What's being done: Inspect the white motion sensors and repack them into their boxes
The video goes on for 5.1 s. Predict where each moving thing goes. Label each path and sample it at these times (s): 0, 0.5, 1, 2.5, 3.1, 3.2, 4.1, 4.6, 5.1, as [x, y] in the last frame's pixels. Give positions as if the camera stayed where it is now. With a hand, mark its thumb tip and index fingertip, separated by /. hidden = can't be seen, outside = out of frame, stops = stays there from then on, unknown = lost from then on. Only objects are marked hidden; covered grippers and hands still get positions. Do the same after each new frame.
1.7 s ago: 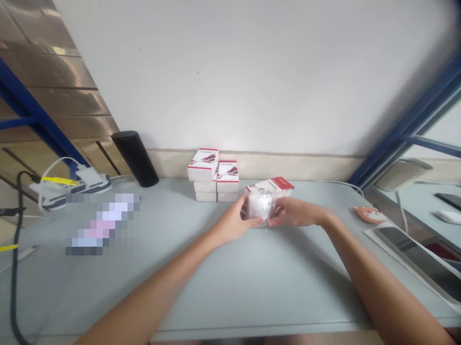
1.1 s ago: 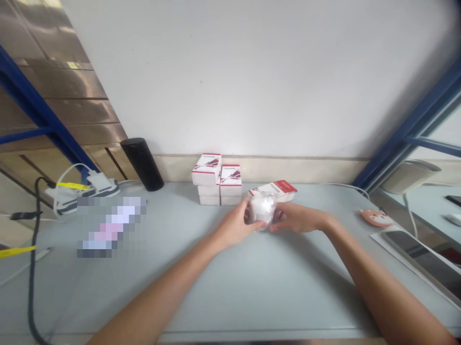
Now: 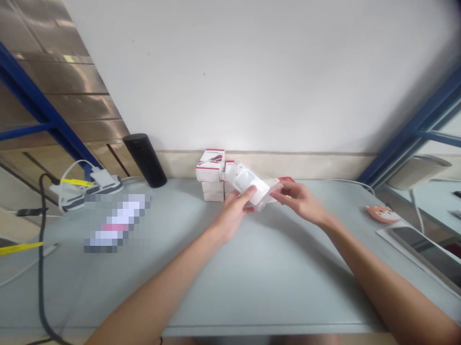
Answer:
white motion sensor: [250, 185] [247, 186] [248, 186] [258, 201] [263, 195] [261, 199] [249, 205] [266, 200] [291, 176]
clear plastic bag: [256, 188] [256, 185] [259, 189] [263, 197] [267, 192] [268, 193] [252, 205] [265, 194] [292, 170]
left hand: [256, 188]/[259, 187] [256, 189]/[254, 183] [250, 186]/[255, 184] [251, 193]/[260, 194] [248, 185]/[256, 207] [248, 187]/[254, 214] [242, 189]/[243, 210] [234, 166]/[238, 179] [287, 193]/[282, 179]
right hand: [272, 193]/[274, 200] [268, 192]/[271, 198] [272, 188]/[269, 194] [275, 188]/[286, 200] [279, 184]/[287, 196] [279, 187]/[284, 198] [265, 206]/[270, 209] [274, 224]/[264, 175] unknown

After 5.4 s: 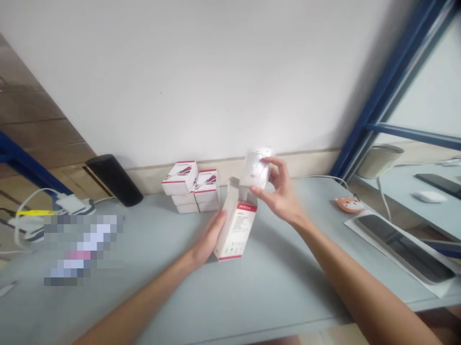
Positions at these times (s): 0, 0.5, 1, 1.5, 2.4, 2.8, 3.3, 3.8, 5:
white motion sensor: [256, 170] [231, 187] hidden hidden hidden hidden hidden hidden hidden
clear plastic bag: [258, 163] [232, 179] hidden hidden hidden hidden hidden hidden hidden
red and white detector box: [236, 228] [225, 237] [218, 230] [221, 233] [216, 233] [217, 234] [216, 235] [209, 220] [206, 175]
left hand: [226, 207]/[240, 206] [216, 211]/[237, 219] [208, 207]/[228, 213] [214, 220]/[222, 204] [203, 226]/[217, 212] [207, 223]/[214, 217] [212, 227]/[214, 216] [190, 203]/[193, 206] [159, 191]/[182, 185]
right hand: [251, 188]/[262, 164] [236, 201]/[237, 192] [238, 195]/[233, 199] [236, 198]/[235, 204] [225, 218]/[217, 217] [222, 219]/[216, 219] [225, 220]/[217, 218] [216, 241]/[217, 199] [228, 205]/[232, 180]

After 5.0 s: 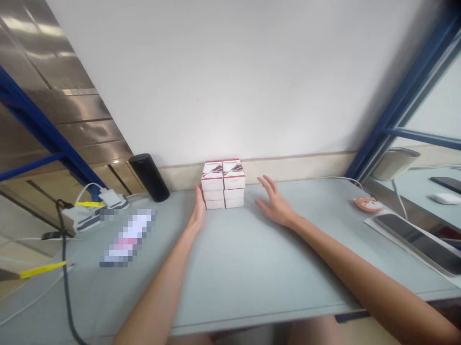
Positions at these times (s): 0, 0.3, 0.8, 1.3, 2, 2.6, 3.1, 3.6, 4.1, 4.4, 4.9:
red and white detector box: [233, 172] [233, 172] [278, 167] [332, 163] [325, 162] [327, 162] [324, 164] stops
red and white detector box: [212, 174] [212, 174] [261, 170] [317, 164] [307, 163] [308, 164] [311, 162] [247, 174] [249, 197] [253, 202] [253, 207]
stack of red and white boxes: [225, 197] [225, 197] [290, 190] [339, 185] [330, 184] [329, 182] [305, 183] stops
left hand: [197, 185]/[213, 181] [202, 183]/[215, 179] [259, 188]/[253, 178] unknown
right hand: [257, 200]/[259, 177] [273, 186]/[272, 176] [301, 172]/[289, 170] [346, 169]/[339, 166] [344, 167]/[336, 170] [341, 169]/[334, 166] [338, 170]/[334, 165] [311, 168]/[307, 165] [260, 199]/[264, 184] [255, 208]/[259, 190] [259, 214]/[251, 198]

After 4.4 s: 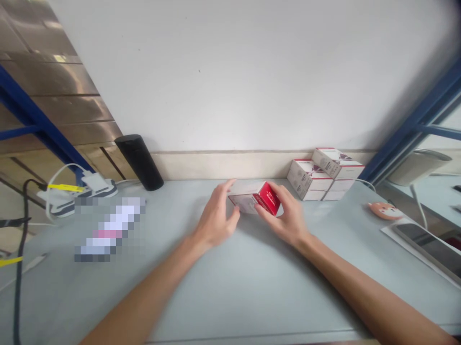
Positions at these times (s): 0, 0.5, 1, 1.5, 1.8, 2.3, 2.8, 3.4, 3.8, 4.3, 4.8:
red and white detector box: [255, 199] [257, 205] [264, 220] [251, 206] [250, 203] [240, 196] [244, 201] [242, 198] [239, 193] [238, 193] [245, 198]
small white mounting piece: hidden hidden hidden [253, 215] [251, 210] [243, 202] [248, 207] [248, 205] [263, 194] [316, 171] hidden
white mounting bracket: hidden hidden hidden [247, 216] [244, 211] [238, 202] [242, 205] [240, 203] [243, 199] [241, 199] [247, 204]
left hand: [238, 207]/[236, 181] [255, 218]/[257, 190] [242, 228]/[274, 229] [255, 226]/[247, 209] [250, 219]/[240, 206] [240, 207]/[237, 200] [241, 208]/[243, 199] [241, 208]/[241, 197] [239, 205]/[235, 193] [236, 204]/[233, 193] [244, 209]/[240, 201]
right hand: [257, 207]/[263, 186] [262, 214]/[254, 194] [273, 190]/[264, 196] [276, 202]/[259, 193] [275, 209]/[262, 199] [254, 211]/[247, 199] [253, 216]/[252, 206] [255, 211]/[248, 205] [260, 201]/[266, 196] [317, 173]/[311, 171] [284, 190]/[275, 189]

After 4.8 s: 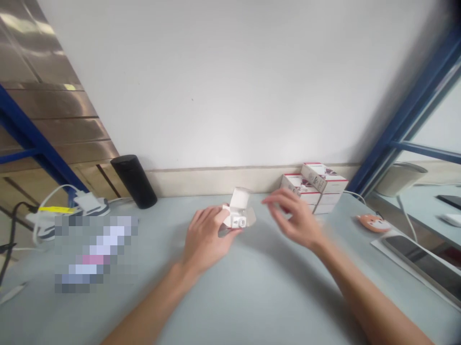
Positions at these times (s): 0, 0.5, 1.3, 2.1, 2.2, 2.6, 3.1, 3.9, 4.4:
white mounting bracket: [238, 221] [251, 216] [310, 186] [298, 193] [296, 194] [322, 187] hidden hidden hidden
white motion sensor: hidden hidden [230, 213] [229, 213] [229, 214] [230, 213] [230, 216] [243, 221] [248, 215]
left hand: [235, 226]/[231, 219] [235, 227]/[233, 219] [232, 223]/[224, 208] [232, 222]/[224, 207] [233, 223]/[224, 207] [232, 222]/[225, 209] [234, 223]/[227, 211] [240, 229]/[242, 218] [241, 228]/[244, 204]
right hand: [272, 207]/[264, 206] [259, 218]/[259, 219] [312, 186]/[311, 183] [283, 204]/[278, 201] [290, 192]/[288, 188] [318, 185]/[317, 183] [278, 201]/[269, 195] [250, 220]/[250, 214] [249, 216]/[251, 219]

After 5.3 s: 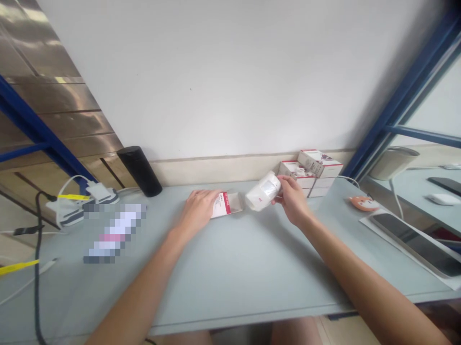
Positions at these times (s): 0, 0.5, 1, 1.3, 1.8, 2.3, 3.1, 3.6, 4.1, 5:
red and white detector box: [221, 204] [209, 203] stops
white motion sensor: [262, 193] [256, 195] [249, 207] [256, 215] [265, 213] [244, 216] [237, 212] [245, 218] [250, 222] [236, 226]
clear plastic bag: [267, 188] [261, 191] [254, 200] [261, 202] [274, 199] [262, 194] [250, 188] stops
left hand: [212, 197]/[223, 193] [248, 207]/[245, 200] [248, 207]/[250, 206] [250, 208]/[260, 210] [260, 218]/[262, 213] [250, 218]/[251, 209] [228, 210]/[242, 203] [238, 211]/[253, 212] [243, 208]/[258, 227] [235, 210]/[248, 230]
right hand: [278, 179]/[278, 179] [270, 183]/[269, 185] [260, 186]/[265, 198] [266, 183]/[271, 194] [296, 178]/[297, 187] unknown

